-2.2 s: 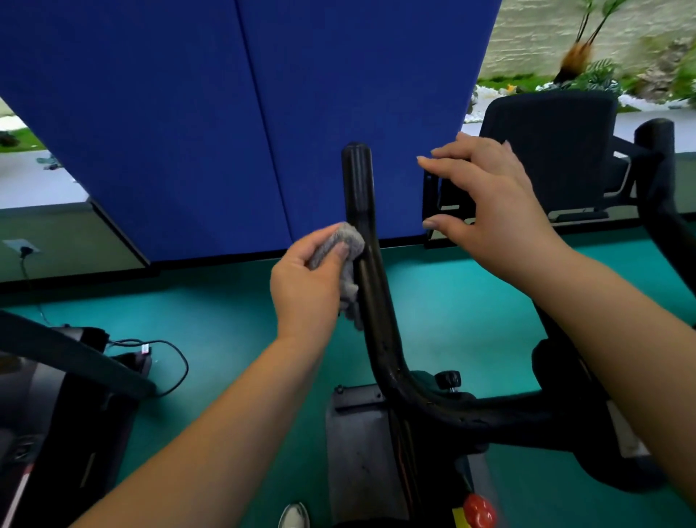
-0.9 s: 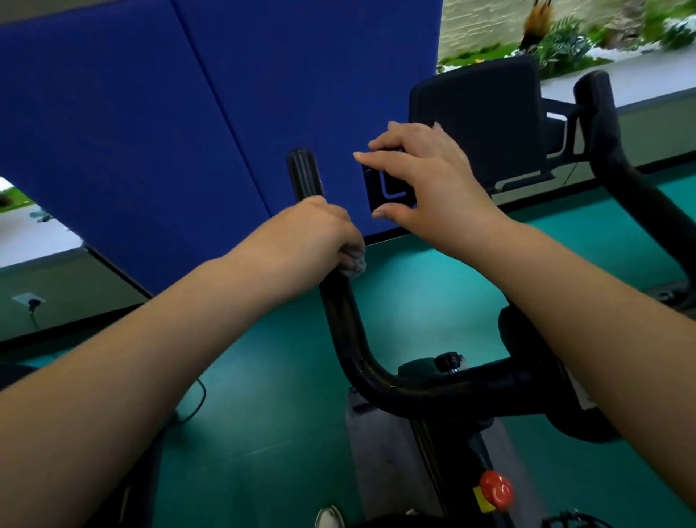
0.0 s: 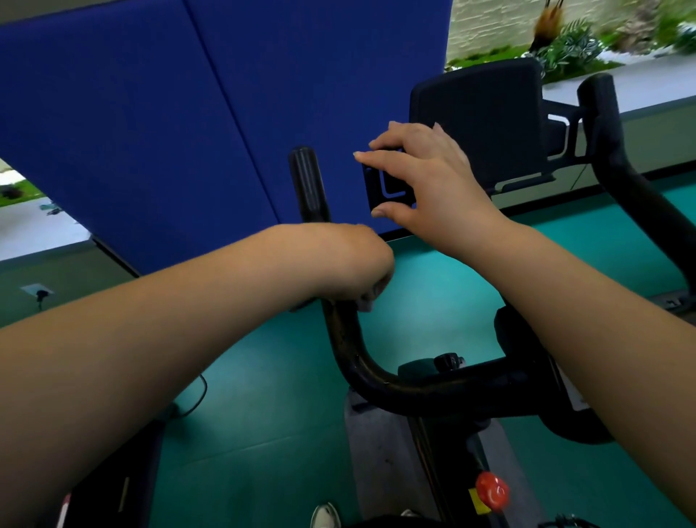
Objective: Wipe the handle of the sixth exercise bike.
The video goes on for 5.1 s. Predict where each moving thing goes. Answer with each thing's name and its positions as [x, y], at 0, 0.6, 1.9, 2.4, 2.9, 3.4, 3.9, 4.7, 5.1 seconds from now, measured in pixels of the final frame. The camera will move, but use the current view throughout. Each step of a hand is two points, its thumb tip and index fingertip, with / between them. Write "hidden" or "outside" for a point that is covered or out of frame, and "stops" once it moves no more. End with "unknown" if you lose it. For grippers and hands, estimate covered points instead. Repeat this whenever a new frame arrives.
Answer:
gray rag: [368, 299] [352, 280] [357, 337] [348, 349] [393, 383] [378, 344] [391, 360] [417, 390] [450, 380]
left hand: [354, 295]/[358, 291] [355, 276]/[362, 260] [355, 334]/[365, 314] [346, 347]/[350, 318] [385, 383]/[393, 357] [368, 358]/[382, 338] [390, 363]/[399, 356] [471, 360]/[476, 350] [504, 345]/[502, 336]
right hand: [375, 209]/[363, 151] [372, 207]/[362, 150] [488, 308]/[468, 297] [490, 298]/[471, 299] [496, 299]/[476, 299] [497, 298]/[477, 296] [498, 297]/[477, 293] [524, 291]/[492, 269] [523, 290]/[493, 274]

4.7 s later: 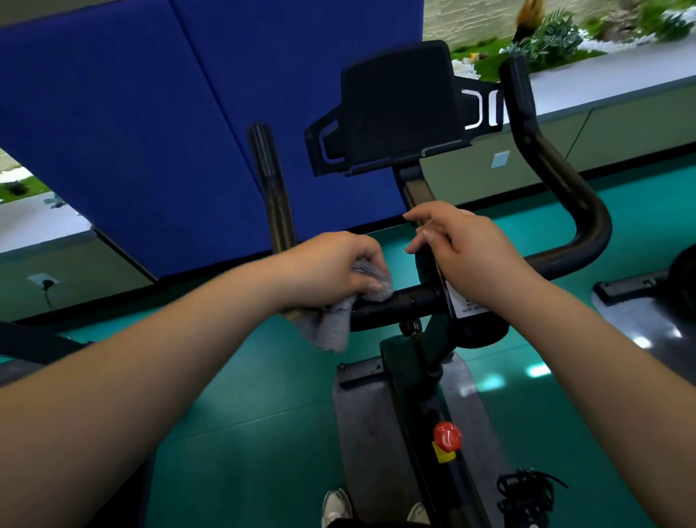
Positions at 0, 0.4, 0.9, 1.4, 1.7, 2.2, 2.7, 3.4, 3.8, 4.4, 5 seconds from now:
gray rag: [339, 310] [369, 305] [353, 301] [339, 293] [374, 293] [396, 304] [367, 315] [340, 318] [341, 321] [278, 292] [293, 277]
left hand: [383, 286]/[387, 278] [412, 276]/[411, 268] [394, 284]/[394, 279] [375, 295]/[379, 284] [394, 301]/[403, 278] [405, 305]/[404, 284] [357, 317]/[363, 308] [339, 311]/[344, 302] [344, 315]/[350, 314] [276, 274]/[276, 257] [290, 269]/[286, 257]
right hand: [430, 232]/[406, 216] [429, 231]/[407, 220] [427, 228]/[405, 225] [429, 226]/[407, 223] [429, 227]/[406, 226] [431, 228]/[408, 224] [432, 228]/[409, 230] stops

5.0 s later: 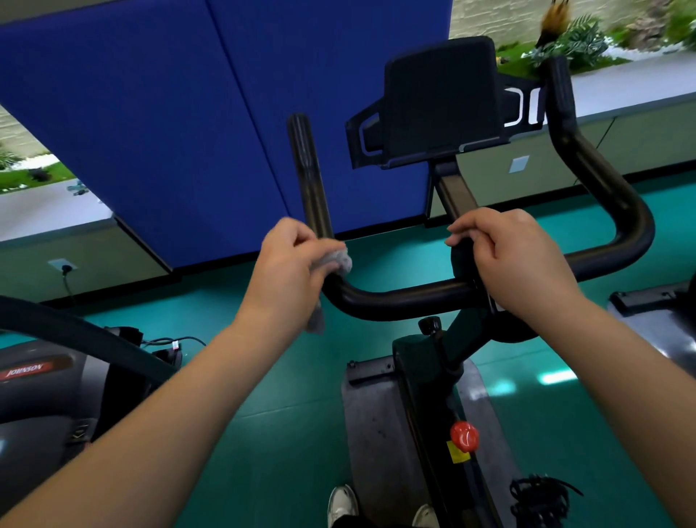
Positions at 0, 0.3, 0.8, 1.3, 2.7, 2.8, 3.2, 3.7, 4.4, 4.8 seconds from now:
gray rag: [332, 265] [332, 275] [357, 343] [437, 361] [398, 357] [375, 358] [311, 302] [302, 231] [309, 220] [314, 167]
left hand: [330, 257]/[325, 245] [331, 268]/[336, 249] [343, 310]/[336, 307] [429, 327]/[417, 328] [395, 331]/[398, 323] [371, 331]/[371, 318] [307, 278]/[311, 264] [294, 207]/[297, 201] [319, 211]/[325, 194] [314, 165]/[323, 153]
right hand: [477, 228]/[450, 227] [478, 227]/[451, 227] [481, 227]/[454, 227] [478, 227]/[451, 228] [480, 228]/[451, 228] [467, 240]/[439, 238] [372, 264]/[362, 250] [334, 231]/[329, 218] [347, 228]/[328, 214] [357, 230]/[340, 215]

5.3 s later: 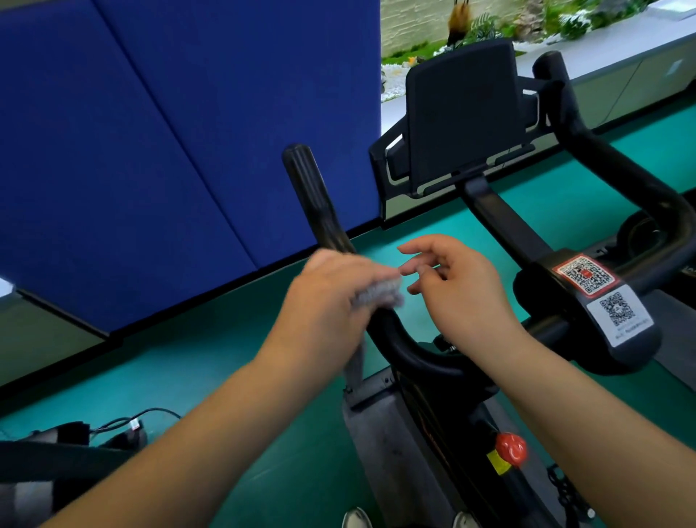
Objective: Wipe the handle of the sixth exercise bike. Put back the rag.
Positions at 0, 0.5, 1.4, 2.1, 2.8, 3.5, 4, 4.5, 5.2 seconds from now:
gray rag: [373, 297] [363, 238] [352, 252] [310, 331] [204, 381] [123, 324] [169, 239] [228, 175] [340, 115]
left hand: [385, 290]/[401, 277] [355, 233]/[359, 233] [355, 247]/[364, 239] [310, 307]/[325, 293] [213, 360]/[198, 341] [130, 292]/[126, 280] [176, 207]/[173, 205] [240, 148]/[237, 148] [358, 97]/[358, 96]
right hand: [426, 271]/[399, 251] [434, 268]/[405, 244] [447, 270]/[418, 237] [420, 272]/[397, 254] [288, 353]/[277, 318] [217, 280]/[228, 255] [245, 205]/[261, 189] [294, 158]/[311, 151] [400, 123]/[420, 122]

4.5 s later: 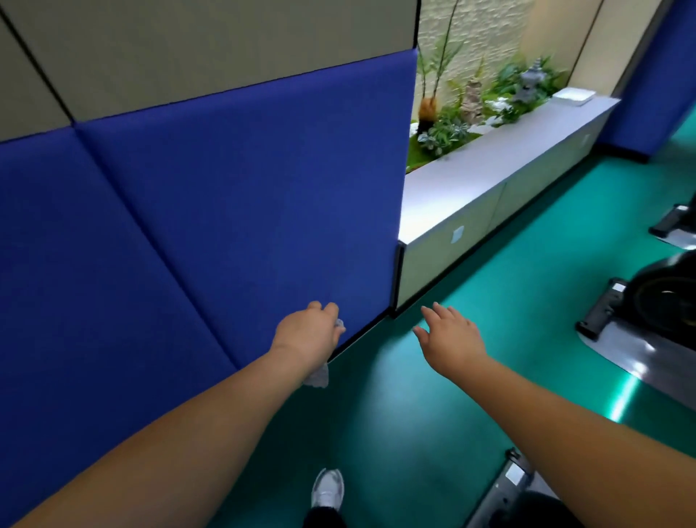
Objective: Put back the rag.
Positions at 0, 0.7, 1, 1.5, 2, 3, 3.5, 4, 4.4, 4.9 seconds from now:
gray rag: [323, 365] [415, 239] [462, 202] [499, 165] [519, 136] [574, 106] [596, 97] [619, 87] [619, 79] [623, 73]
left hand: [336, 321]/[324, 318] [437, 219]/[431, 216] [484, 183]/[475, 183] [518, 148]/[510, 149] [518, 133]/[525, 129] [582, 99]/[581, 97] [604, 91]/[604, 91] [627, 80]/[623, 80] [627, 72]/[622, 72] [625, 72]/[624, 68]
right hand: [416, 325]/[425, 306] [508, 251]/[524, 246] [555, 203]/[570, 200] [585, 156]/[599, 154] [591, 135]/[604, 134] [631, 105]/[639, 105] [649, 92]/[656, 92] [669, 79]/[674, 80] [667, 69]/[670, 69] [662, 64]/[662, 63]

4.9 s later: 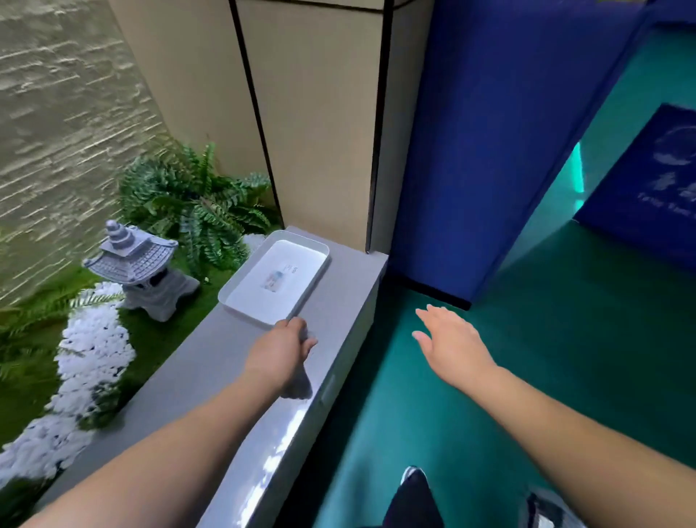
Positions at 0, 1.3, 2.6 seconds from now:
gray rag: [298, 376] [264, 271] [270, 273]
left hand: [307, 362]/[300, 342] [253, 262]/[250, 263] [280, 273]/[256, 270]
right hand: [416, 329]/[419, 305] [295, 237]/[285, 232] [287, 267]/[275, 259]

